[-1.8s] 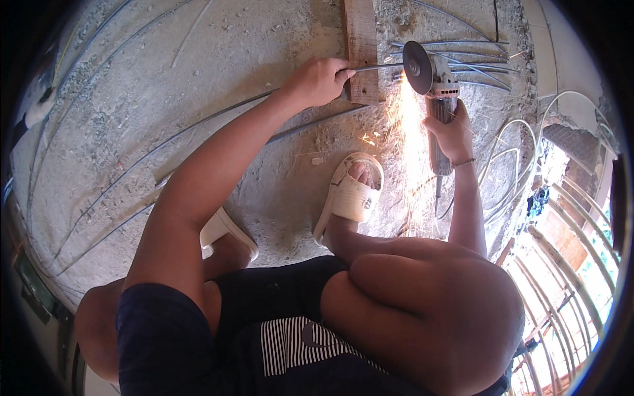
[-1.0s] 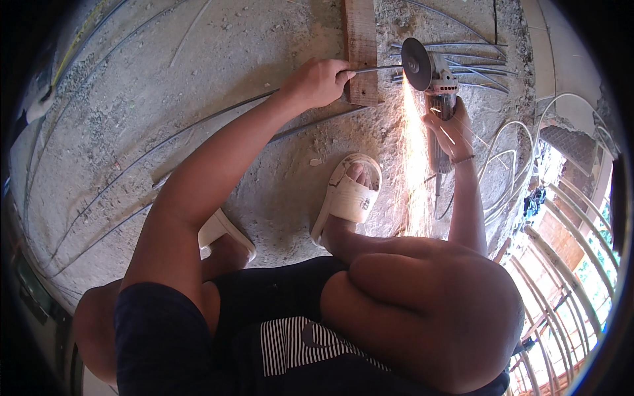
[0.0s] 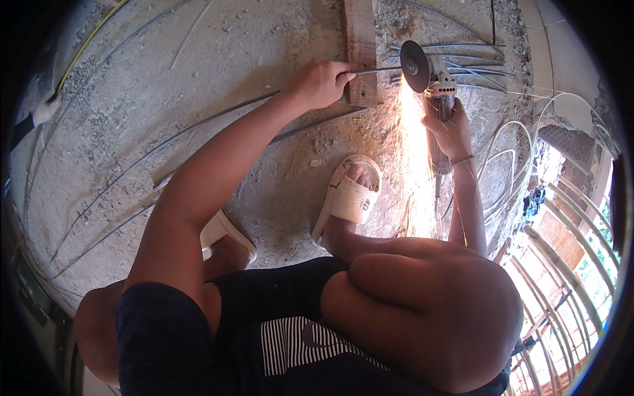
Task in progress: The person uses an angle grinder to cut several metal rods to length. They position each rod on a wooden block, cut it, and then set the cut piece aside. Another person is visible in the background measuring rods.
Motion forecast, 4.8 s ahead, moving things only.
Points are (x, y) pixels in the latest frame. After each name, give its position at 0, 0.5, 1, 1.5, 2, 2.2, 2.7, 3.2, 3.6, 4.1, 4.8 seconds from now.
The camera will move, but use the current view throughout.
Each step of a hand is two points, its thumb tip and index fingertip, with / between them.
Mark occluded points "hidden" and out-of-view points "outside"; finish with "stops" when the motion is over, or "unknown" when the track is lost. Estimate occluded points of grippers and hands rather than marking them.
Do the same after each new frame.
angle grinder: (439, 103) (438, 104) (439, 105) (437, 103) (433, 103) (437, 122) (451, 157) (473, 167) (475, 175) (460, 185) (434, 195)
long thin metal rod: (260, 98) (259, 99) (260, 98) (260, 98) (262, 99) (256, 100) (170, 131) (210, 114) (206, 115) (278, 90) (432, 94)
left hand: (352, 75)/(345, 71) (350, 73)/(346, 73) (351, 76)/(344, 72) (350, 76)/(344, 72) (350, 75)/(343, 70) (352, 77)/(340, 74) (317, 76)/(304, 81) (383, 64)/(370, 67) (423, 61)/(411, 58) (358, 73)/(355, 56) (345, 131)/(353, 118)
right hand: (423, 117)/(438, 102) (426, 120)/(441, 106) (425, 121)/(439, 107) (425, 119)/(440, 105) (421, 120)/(439, 108) (427, 137)/(440, 122) (447, 164)/(445, 156) (466, 173)/(461, 161) (470, 182)/(463, 171) (461, 189)/(452, 174) (438, 199)/(428, 185)

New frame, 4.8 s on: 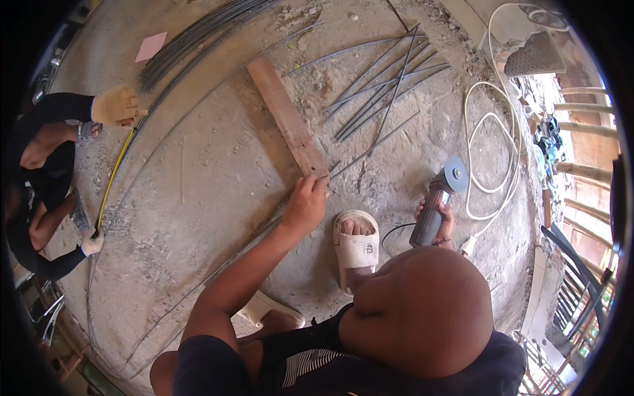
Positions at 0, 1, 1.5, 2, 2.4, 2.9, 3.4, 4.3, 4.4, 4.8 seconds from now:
angle grinder: (436, 202) (427, 212) (423, 210) (422, 207) (423, 206) (420, 206) (426, 204) hidden hidden hidden
bundle of short cut rods: (382, 94) (382, 94) (382, 94) (389, 80) (374, 75) (408, 11) outside (124, 124) (122, 129) (110, 136)
left hand: (326, 194)/(326, 181) (333, 43)/(323, 39) (410, 68)/(386, 31) (403, 80)/(399, 45) (400, 65)/(393, 57) outside unknown
right hand: (440, 204)/(428, 196) (425, 217)/(421, 217) (416, 218)/(416, 224) (407, 216)/(407, 223) (405, 216)/(407, 223) (407, 216)/(407, 223) (429, 211)/(428, 218) (404, 202)/(411, 210) (395, 200)/(404, 208) (296, 228)/(300, 213)

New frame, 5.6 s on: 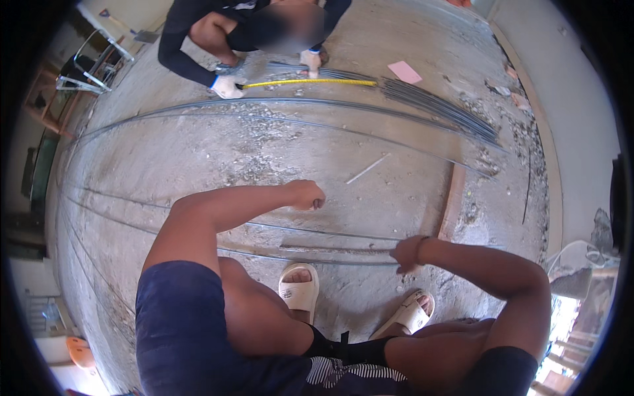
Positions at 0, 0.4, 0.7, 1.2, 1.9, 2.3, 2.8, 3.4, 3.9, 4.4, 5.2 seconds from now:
long thin metal rod: (312, 232) (310, 231) (312, 232) (312, 236) (317, 240) (376, 242) (347, 241) (207, 217) stops
long thin metal rod: (327, 126) (327, 126) (327, 126) (327, 126) (330, 134) (382, 166) (376, 159) (264, 133) stops
left hand: (313, 204)/(316, 206) (303, 217)/(299, 210) (308, 228)/(304, 218) (307, 196)/(304, 190) (357, 138)/(354, 135) (432, 175)/(425, 171) (430, 184)/(426, 179) (381, 223)/(373, 217) (329, 201)/(321, 194) (314, 108)/(308, 106) (331, 95)/(334, 91)
right hand: (401, 271)/(404, 263) (394, 242)/(391, 231) (394, 249)/(392, 243) (354, 248)/(359, 236) (366, 244)/(370, 243) (440, 244)/(442, 242) (448, 247)/(440, 237) (461, 240)/(468, 238) (456, 240)/(463, 234) (444, 233)/(447, 228) (474, 299)/(476, 298)

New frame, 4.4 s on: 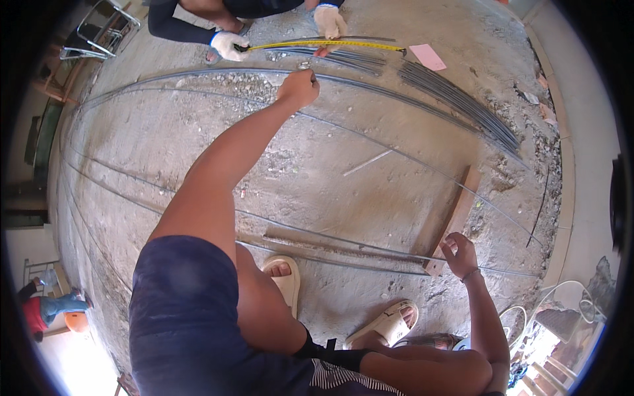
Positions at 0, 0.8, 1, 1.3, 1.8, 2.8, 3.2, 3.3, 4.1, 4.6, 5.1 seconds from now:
short metal rod: hidden hidden hidden hidden (343, 68) (368, 140) (342, 152) (329, 150) (324, 157) (314, 160) (310, 159)
left hand: (316, 85)/(311, 82) (340, 71)/(345, 67) (344, 70)/(348, 65) (346, 67)/(349, 63) (345, 69)/(346, 66) (390, 144)/(394, 139) (373, 154)/(370, 154) (371, 155)/(370, 154) (368, 169)/(363, 167) (362, 166)/(355, 165) (357, 167)/(347, 165)
right hand: (443, 246)/(447, 240) (459, 323)/(461, 322) (446, 348)/(448, 346) (433, 357)/(437, 355) (429, 356)/(434, 353) (410, 303)/(418, 299) (386, 296)/(402, 292) (387, 294)/(403, 290) (391, 294)/(408, 293) (390, 290)/(407, 288) (390, 289)/(408, 287)

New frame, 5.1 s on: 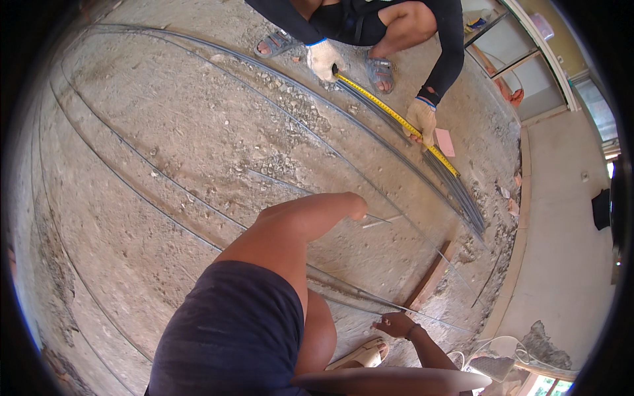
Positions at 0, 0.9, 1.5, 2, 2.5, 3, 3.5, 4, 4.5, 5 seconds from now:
angle grinder: (386, 376) (386, 376) (386, 376) (386, 376) (386, 376) (386, 376) (384, 375) (389, 377) (436, 381) (431, 364)
short metal rod: (322, 197) (364, 213) (351, 219) (396, 261) (455, 251) (444, 259) (433, 271) (427, 279) (420, 283) (418, 282)
left hand: (364, 219)/(353, 213) (381, 216)/(367, 219) (364, 226)/(351, 228) (401, 270)/(389, 266) (463, 258)/(454, 257) (460, 268)/(454, 267) (456, 281)/(449, 280) (434, 295)/(432, 291) (424, 291)/(423, 290) (420, 290)/(421, 290)
right hand: (372, 327)/(384, 327) (371, 330)/(379, 333) (420, 334)/(415, 338) (436, 325)/(425, 320) (429, 303)/(421, 308) (390, 377)/(385, 378) (383, 371)/(377, 376) (389, 377)/(388, 374) (435, 384)/(437, 374) (431, 371)/(429, 359)

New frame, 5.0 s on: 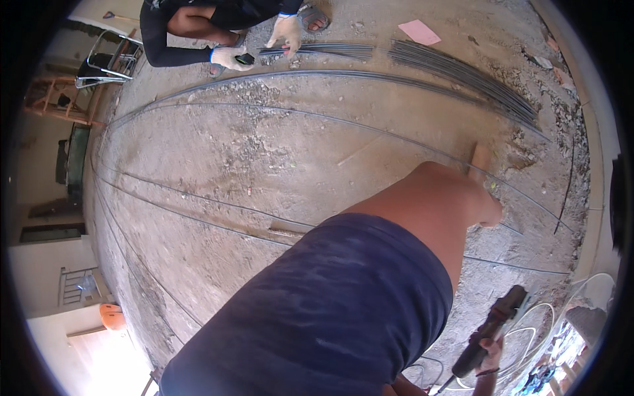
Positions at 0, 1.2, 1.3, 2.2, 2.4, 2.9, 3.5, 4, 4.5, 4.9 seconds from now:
angle grinder: (490, 331) (449, 356) (449, 355) (455, 355) (453, 355) (457, 353) (456, 353) (453, 351) (494, 346) (518, 278)
left hand: (479, 222)/(483, 221) (470, 222)/(471, 211) (470, 222)/(471, 211) (468, 218)/(471, 208) (468, 218)/(472, 209) (469, 217)/(471, 210) (469, 217)/(471, 209) (476, 221)/(479, 206) (473, 301)/(473, 292) (480, 333)/(487, 292)
right hand: (483, 342)/(489, 323) (440, 361)/(454, 352) (441, 361)/(454, 352) (454, 359)/(449, 356) (453, 358)/(451, 355) (454, 360)/(455, 352) (453, 359)/(454, 352) (450, 356)/(451, 353) (494, 351)/(495, 338) (520, 282)/(515, 269)

